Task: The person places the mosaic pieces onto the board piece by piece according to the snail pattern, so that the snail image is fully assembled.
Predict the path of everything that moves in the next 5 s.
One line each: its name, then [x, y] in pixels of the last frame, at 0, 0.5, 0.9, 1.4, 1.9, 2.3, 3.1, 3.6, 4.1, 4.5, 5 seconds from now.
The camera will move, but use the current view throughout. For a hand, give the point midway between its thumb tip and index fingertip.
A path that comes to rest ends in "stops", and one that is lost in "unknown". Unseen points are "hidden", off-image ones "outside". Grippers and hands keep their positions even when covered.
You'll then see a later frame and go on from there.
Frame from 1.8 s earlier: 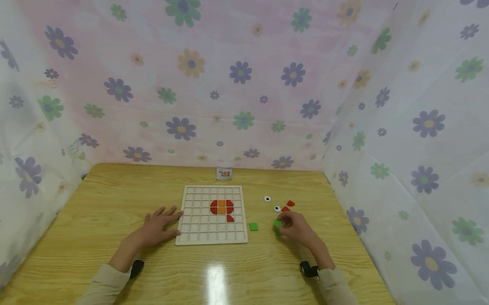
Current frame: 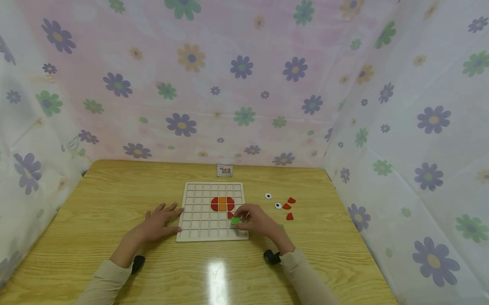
green square tile: [235, 220] [230, 219] [226, 216] stops
right hand: [238, 224] [232, 223] [229, 219] [226, 217] [225, 217] [225, 217] [226, 217] [238, 211] [268, 223] [284, 229] [285, 231]

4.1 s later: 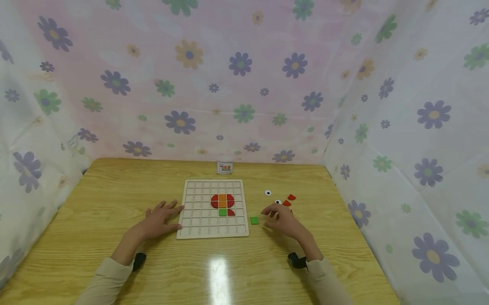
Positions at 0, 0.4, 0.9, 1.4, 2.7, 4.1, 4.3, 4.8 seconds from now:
green square tile: [280, 224] [280, 224] [279, 226] [278, 224] [240, 226] [215, 212] stops
right hand: [268, 220] [284, 226] [285, 228] [283, 227] [245, 230] [218, 214] stops

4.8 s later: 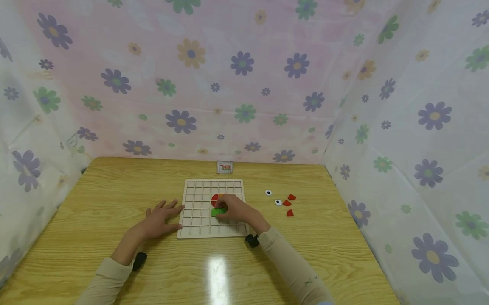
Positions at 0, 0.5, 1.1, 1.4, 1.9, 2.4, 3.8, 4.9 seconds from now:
red quarter-circle tile: [287, 202] [287, 202] [287, 202] [287, 202] [287, 202] [287, 204] [240, 218] [218, 214]
right hand: [219, 215] [219, 214] [218, 214] [221, 212] [263, 205] [291, 206] [241, 221] [219, 217]

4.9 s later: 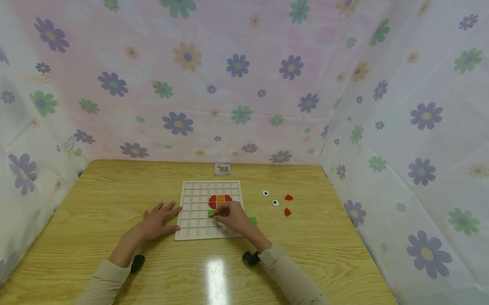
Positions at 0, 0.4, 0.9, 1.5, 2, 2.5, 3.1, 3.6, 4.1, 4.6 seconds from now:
red quarter-circle tile: [215, 215] [208, 213] stops
right hand: [216, 217] [212, 214] [210, 213] [208, 212] [208, 214] [207, 215] [208, 214] [246, 209] [290, 212] [292, 215]

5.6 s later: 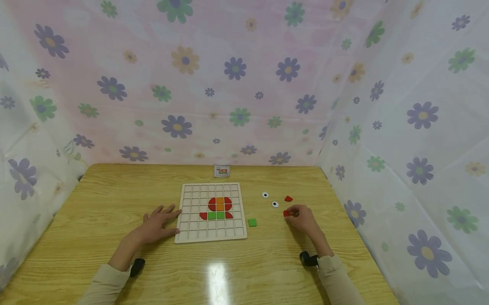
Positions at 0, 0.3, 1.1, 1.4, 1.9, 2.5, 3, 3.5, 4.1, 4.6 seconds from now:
green square tile: [252, 222] [252, 222] [251, 220] [245, 210] [211, 206] [203, 208] stops
right hand: [291, 216] [285, 215] [254, 223] [245, 212] [213, 208] [204, 210] [204, 210] [215, 198] [272, 206] [290, 219]

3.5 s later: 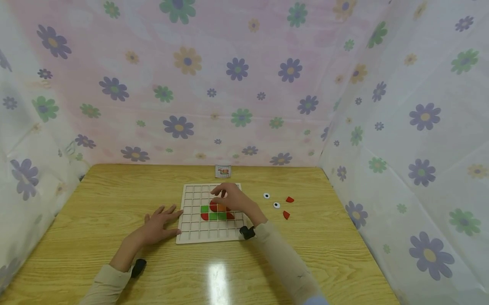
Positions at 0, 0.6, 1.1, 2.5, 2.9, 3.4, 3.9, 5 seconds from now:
red quarter-circle tile: [286, 215] [286, 215] [287, 215] [283, 225] [282, 222] [277, 216] [242, 205] [207, 199]
right hand: [216, 199] [273, 207] [292, 220] [286, 224] [284, 226] [277, 221] [243, 206] [207, 200]

